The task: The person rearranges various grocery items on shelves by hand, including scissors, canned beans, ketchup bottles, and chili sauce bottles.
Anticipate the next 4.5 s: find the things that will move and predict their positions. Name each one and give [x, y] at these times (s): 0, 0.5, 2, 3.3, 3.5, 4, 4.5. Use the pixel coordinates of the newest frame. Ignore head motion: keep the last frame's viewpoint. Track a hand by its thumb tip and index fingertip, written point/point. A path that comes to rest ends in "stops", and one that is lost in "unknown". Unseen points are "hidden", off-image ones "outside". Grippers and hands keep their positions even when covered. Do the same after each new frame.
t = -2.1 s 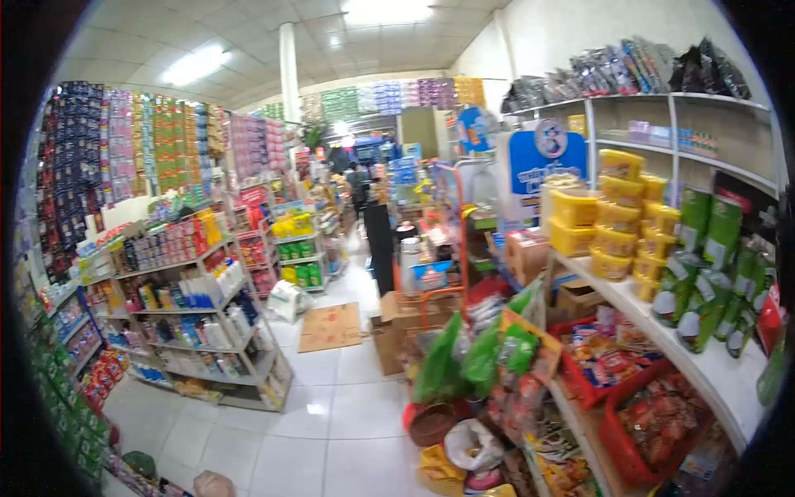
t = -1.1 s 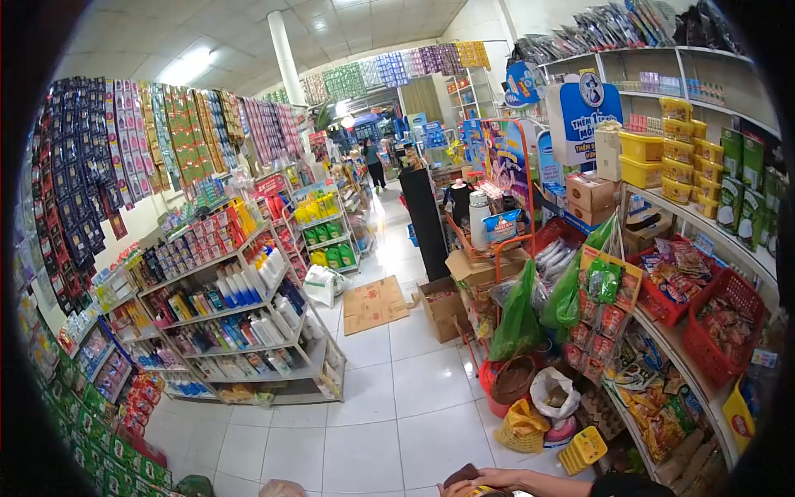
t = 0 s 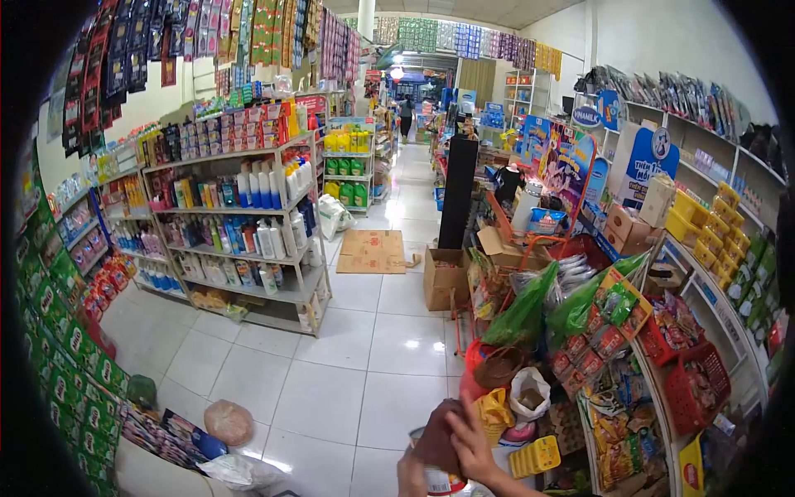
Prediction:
yellow and red baked beans can: [440, 470] [444, 451] [469, 470] [428, 488] [453, 489] [483, 472] [468, 463]
brown cleaning cloth: [441, 437] [478, 443] [493, 468] [458, 493] [475, 489] [500, 472] [485, 468]
left hand: [431, 456]/[425, 440] [431, 451]/[427, 431] [463, 468]/[454, 451] [421, 479]/[421, 474] [456, 481]/[443, 474] [479, 466]/[460, 454] [484, 452]/[466, 439]
right hand: [449, 439]/[444, 415] [465, 428]/[446, 399] [496, 439]/[484, 436] [459, 489]/[455, 472] [476, 487]/[478, 464] [512, 446]/[479, 449] [495, 444]/[472, 443]

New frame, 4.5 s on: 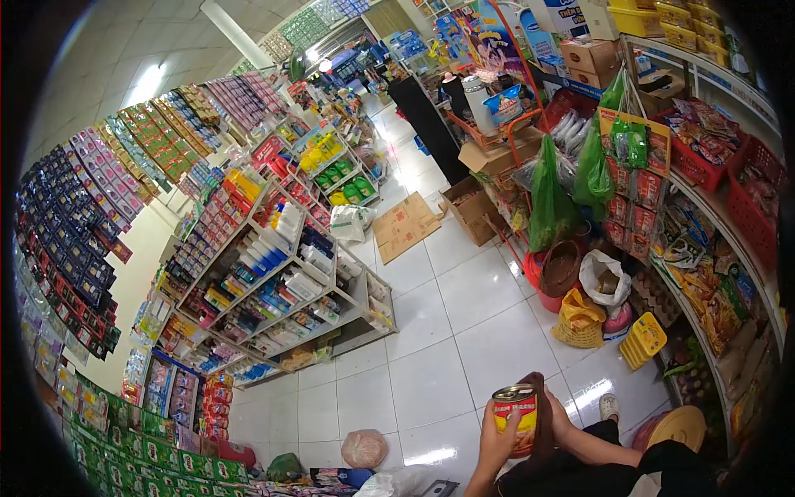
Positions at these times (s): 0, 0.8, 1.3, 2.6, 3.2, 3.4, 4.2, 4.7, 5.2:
yellow and red baked beans can: [515, 420] [530, 409] [537, 414] hidden hidden hidden hidden hidden hidden
brown cleaning cloth: [542, 416] [553, 416] [563, 424] hidden hidden hidden hidden [767, 295] hidden
left hand: [519, 407]/[502, 395] [541, 406]/[502, 396] [547, 418]/[537, 392] unknown
right hand: [543, 386]/[520, 392] [552, 382]/[522, 395] [565, 390]/[548, 395] unknown

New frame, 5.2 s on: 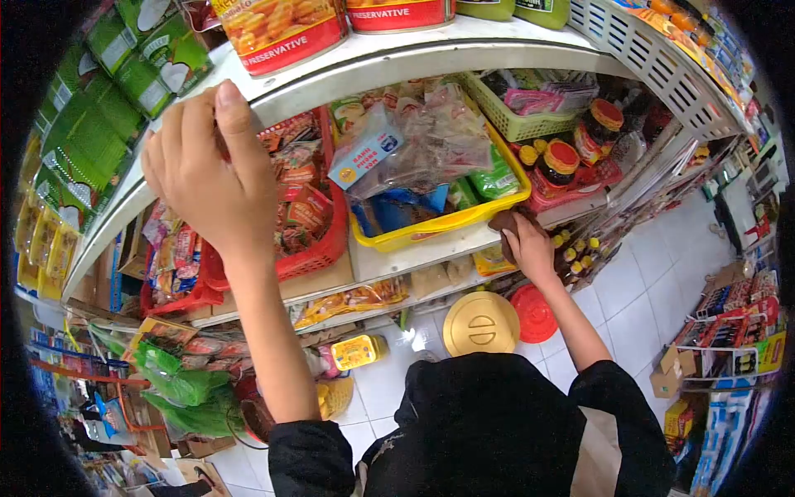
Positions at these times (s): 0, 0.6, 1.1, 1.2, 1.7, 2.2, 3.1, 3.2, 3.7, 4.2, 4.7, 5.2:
brown cleaning cloth: [511, 229] [511, 238] [511, 287] [511, 316] [446, 333] [479, 310] [530, 342] [541, 345] [560, 370] [556, 398] [554, 381] [589, 406]
light blue food box: [366, 152] [381, 148] [331, 147] [306, 176] [452, 315] [412, 350] [489, 328] [504, 328] [507, 373] [531, 391] [528, 399] [569, 409]
left hand: [232, 92]/[224, 95] [382, 181]/[356, 149] [303, 131]/[319, 134] [234, 190]/[273, 162] [391, 373]/[405, 311] [363, 386]/[390, 349] [456, 352]/[462, 331] [475, 351]/[476, 338] [464, 332]/[488, 336] [498, 399]/[504, 377] [528, 398]/[521, 351] [554, 435]/[559, 362]
right hand: [510, 231]/[518, 214] [509, 234]/[519, 217] [539, 271]/[525, 261] [544, 300]/[527, 288] [408, 410]/[397, 370] [430, 373]/[438, 325] [491, 379]/[517, 342] [505, 371]/[533, 335] [564, 363]/[553, 347] [562, 382]/[542, 373] [558, 376]/[555, 360] [589, 407]/[597, 378]

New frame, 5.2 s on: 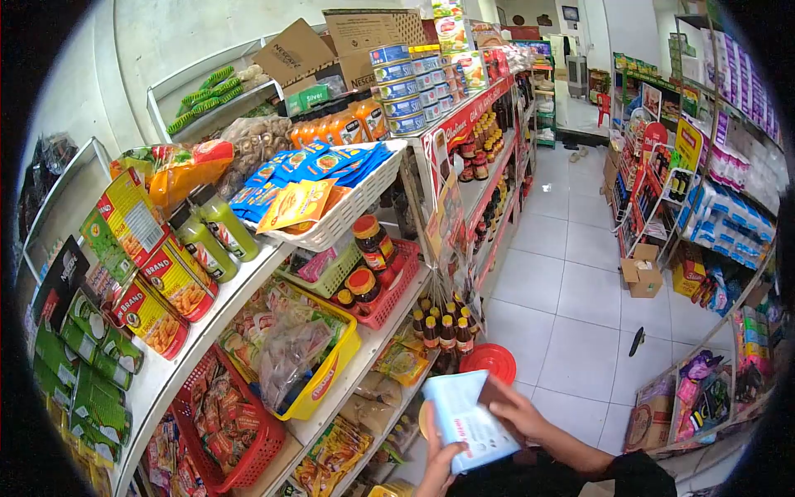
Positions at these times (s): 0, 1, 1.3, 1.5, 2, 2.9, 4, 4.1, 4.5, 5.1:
brown cleaning cloth: [499, 404] [399, 419] [414, 447] [451, 451] [341, 369] [457, 388] [595, 256] [583, 236] [547, 183] [535, 146]
light blue food box: [471, 420] [419, 450] [394, 452] [412, 451] [286, 375] [271, 365] hidden hidden hidden hidden
left hand: [466, 444]/[431, 402] [397, 421]/[412, 409] [398, 436]/[410, 427] [410, 438]/[422, 431] [341, 496]/[346, 492] outside [584, 255]/[579, 258] [579, 228]/[575, 229] [512, 147]/[509, 147] [516, 92]/[518, 88]
right hand: [493, 405]/[490, 383] [399, 434]/[378, 405] [432, 475]/[411, 447] [444, 458]/[437, 439] [331, 376]/[322, 352] [461, 389]/[471, 359] [595, 244]/[587, 253] [583, 221]/[577, 231] [548, 176]/[543, 185] [540, 143]/[528, 149]

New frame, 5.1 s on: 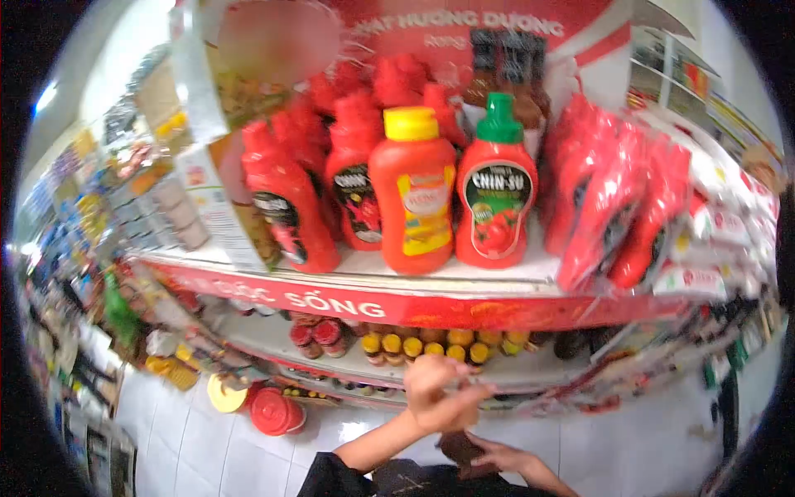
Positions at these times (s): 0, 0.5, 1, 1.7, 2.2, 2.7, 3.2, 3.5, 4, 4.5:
brown cleaning cloth: [466, 452] [477, 472] [411, 462] outside outside hidden hidden outside outside outside
ketchup bottle with yellow cap: [412, 193] [405, 184] outside outside outside hidden outside outside outside outside
left hand: [479, 381]/[491, 385] [426, 232]/[372, 215] outside/[433, 491] outside outside outside outside outside outside outside
right hand: [470, 464]/[464, 436] [490, 469]/[481, 442] [465, 484]/[438, 466] outside outside unknown

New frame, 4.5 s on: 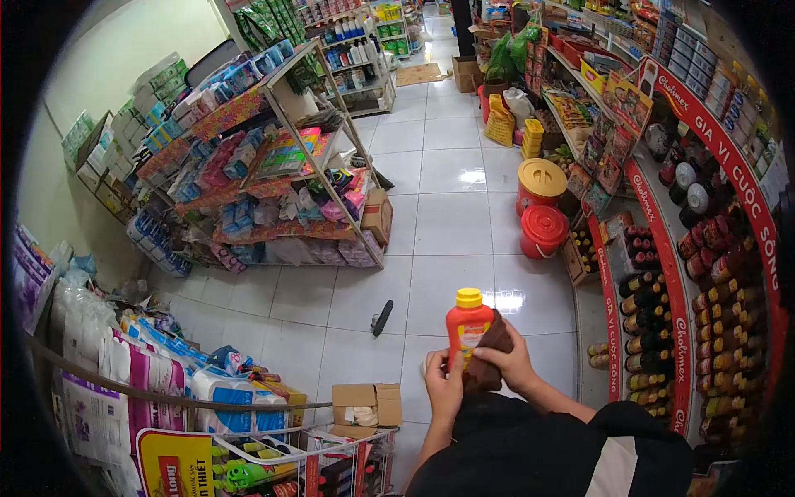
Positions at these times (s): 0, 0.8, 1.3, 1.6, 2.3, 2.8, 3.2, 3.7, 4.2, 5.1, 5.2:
brown cleaning cloth: [492, 354] [495, 355] [507, 364] [510, 364] [499, 370] [495, 380] [503, 323] [485, 301] [492, 308] [476, 296] [470, 296]
ketchup bottle with yellow cap: [470, 333] [471, 341] [482, 354] [485, 355] [468, 365] [475, 351] [491, 308] [470, 299] [468, 308] [443, 300] [440, 298]
left hand: [455, 355]/[457, 353] [468, 366]/[464, 363] [483, 372]/[478, 390] [486, 376]/[484, 392] [477, 383]/[466, 368] [481, 349]/[475, 335] [489, 301]/[493, 303] [474, 297]/[477, 304] [465, 300]/[467, 305] [445, 302]/[448, 303] [445, 302]/[447, 302]
right hand: [476, 353]/[484, 320] [482, 354]/[485, 327] [496, 359]/[500, 339] [500, 359]/[503, 340] [487, 363]/[486, 347] [488, 357]/[472, 363] [504, 312]/[498, 317] [472, 302]/[483, 297] [483, 309]/[489, 305] [470, 295]/[472, 293] [465, 296]/[469, 292]

